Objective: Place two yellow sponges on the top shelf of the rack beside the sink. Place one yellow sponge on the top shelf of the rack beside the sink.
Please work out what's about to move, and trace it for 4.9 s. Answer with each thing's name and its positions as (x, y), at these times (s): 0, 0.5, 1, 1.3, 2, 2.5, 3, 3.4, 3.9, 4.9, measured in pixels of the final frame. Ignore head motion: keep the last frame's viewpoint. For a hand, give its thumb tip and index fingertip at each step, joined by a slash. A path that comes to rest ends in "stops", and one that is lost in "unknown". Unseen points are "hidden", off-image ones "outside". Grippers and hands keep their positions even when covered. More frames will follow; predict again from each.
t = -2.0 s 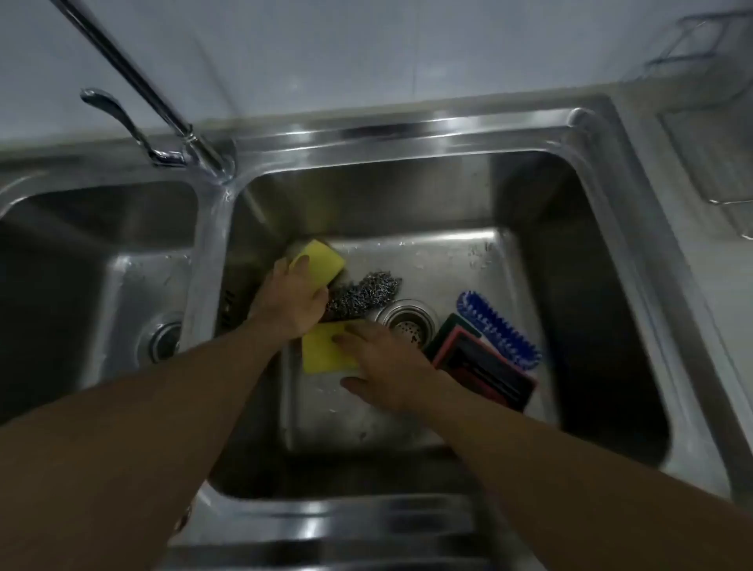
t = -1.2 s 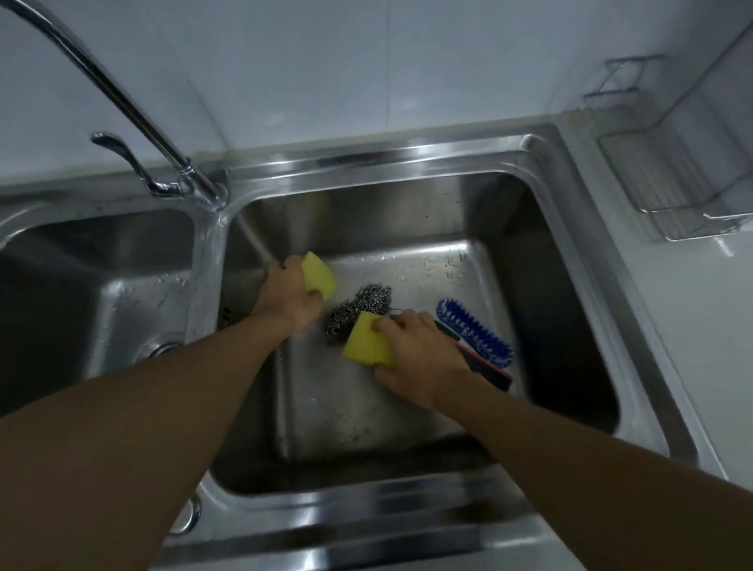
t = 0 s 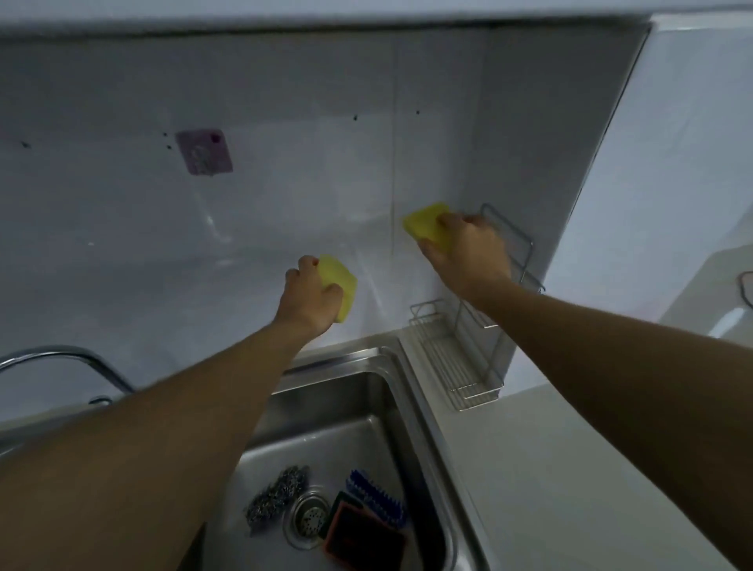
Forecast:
yellow sponge: (335, 287) (350, 265) (393, 221) (434, 212) (453, 217) (457, 229) stops
yellow sponge: (431, 225) (437, 243) (450, 242) (455, 252) stops
left hand: (333, 286)/(315, 264) (356, 262)/(334, 238) (398, 209)/(370, 205) (429, 198)/(394, 185) (470, 227)/(443, 199) (472, 248)/(450, 206) (429, 254)/(410, 226) (366, 386)/(352, 360) (323, 525)/(329, 490) (330, 539)/(326, 506)
right hand: (422, 241)/(443, 226) (437, 233)/(455, 236) (458, 249)/(475, 235) (459, 281)/(476, 262) (454, 281)/(470, 275) (455, 280)/(470, 273) (447, 310)/(461, 267) (415, 425)/(425, 381) (416, 487)/(426, 443) (416, 483)/(428, 444)

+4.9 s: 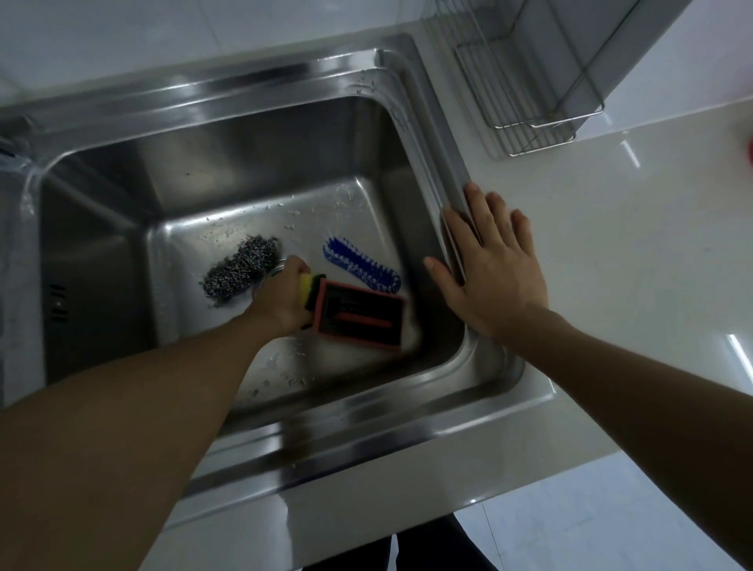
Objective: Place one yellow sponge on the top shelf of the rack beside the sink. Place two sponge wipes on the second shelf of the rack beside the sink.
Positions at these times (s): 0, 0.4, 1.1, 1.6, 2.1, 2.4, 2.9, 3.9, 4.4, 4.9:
yellow sponge with green backing: (309, 291) (292, 261) outside hidden outside outside outside outside stops
red scouring pad with black handle: (360, 316) (360, 316) (360, 316) (360, 316) (360, 316) (360, 316) (360, 316) (360, 316) (368, 331) (345, 332)
left hand: (312, 315)/(304, 282) (303, 283)/(281, 259) outside unknown
right hand: (432, 256)/(452, 208) (434, 256)/(454, 200) outside outside outside outside outside (550, 100)/outside (440, 286)/(462, 229) (439, 278)/(462, 227)

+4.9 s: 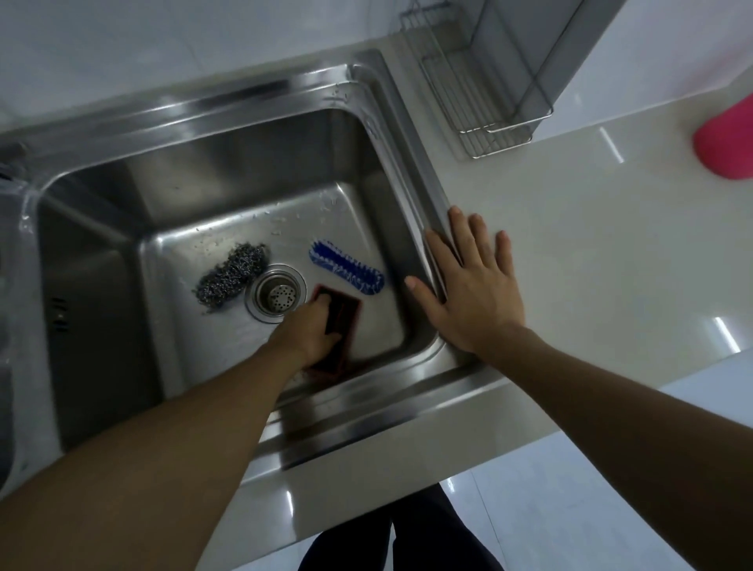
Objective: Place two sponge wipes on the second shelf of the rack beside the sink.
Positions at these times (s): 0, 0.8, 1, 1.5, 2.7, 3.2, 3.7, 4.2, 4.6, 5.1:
red scouring pad with black handle: (332, 330) (324, 326) (334, 324) (323, 238) outside outside outside outside outside outside
left hand: (338, 337)/(329, 304) (331, 357)/(329, 291) (339, 354)/(322, 291) (341, 274)/(307, 184) outside outside outside outside outside (382, 183)/(355, 139)
right hand: (412, 273)/(433, 225) (412, 273)/(432, 224) (413, 274)/(432, 225) (465, 206)/(508, 128) unknown

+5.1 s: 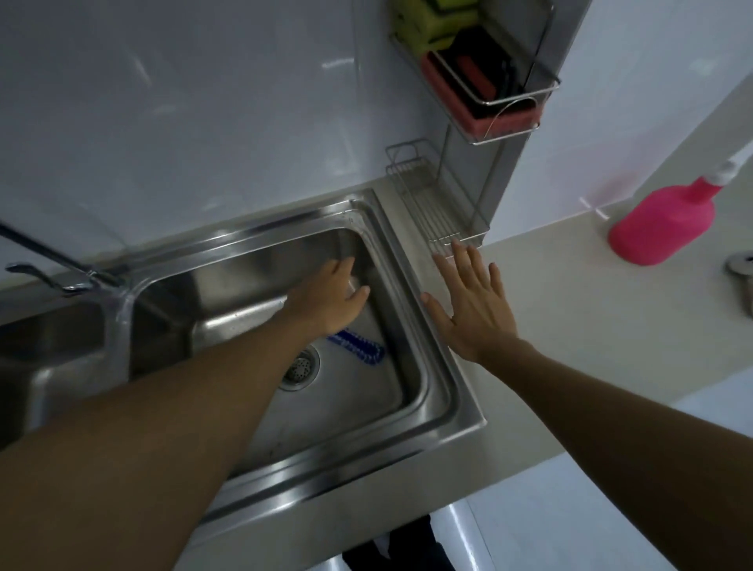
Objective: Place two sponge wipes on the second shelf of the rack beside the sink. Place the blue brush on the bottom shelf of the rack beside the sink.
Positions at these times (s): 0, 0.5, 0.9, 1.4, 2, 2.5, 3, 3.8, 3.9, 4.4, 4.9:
blue scrub brush: (356, 345) (356, 345) (351, 339) (350, 339) (348, 240) (418, 163) (426, 192) (420, 187) (420, 187) (416, 176) (416, 176)
left hand: (368, 283)/(351, 253) (363, 350)/(345, 325) (376, 341)/(361, 339) (351, 355)/(336, 331) (357, 245)/(339, 238) (438, 149)/(403, 142) (451, 186)/(421, 152) (427, 211)/(424, 157) (428, 210)/(425, 155) (414, 192)/(394, 157) (333, 292)/(318, 274)
right hand: (425, 290)/(436, 250) (405, 324)/(420, 285) (405, 324)/(420, 285) (404, 324)/(419, 284) (433, 296)/(450, 266) (434, 290)/(451, 261) (433, 290)/(448, 262) (431, 290)/(448, 263) (432, 290)/(448, 262) (427, 297)/(448, 263) (387, 322)/(397, 283)

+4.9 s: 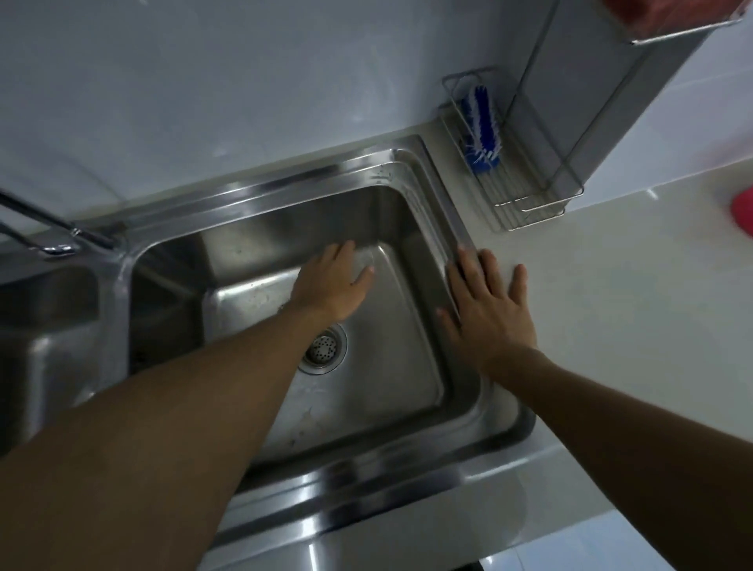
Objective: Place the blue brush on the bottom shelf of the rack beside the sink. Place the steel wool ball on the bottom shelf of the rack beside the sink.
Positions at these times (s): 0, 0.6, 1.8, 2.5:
steel wool scrubber: (286, 328) (284, 332) (548, 141) (545, 172)
left hand: (371, 266)/(352, 243) (293, 379)/(281, 309) (568, 131)/(536, 101) (548, 159)/(542, 125)
right hand: (439, 307)/(452, 258) (434, 303)/(452, 257) (526, 295)/(539, 253) (527, 295)/(540, 251)

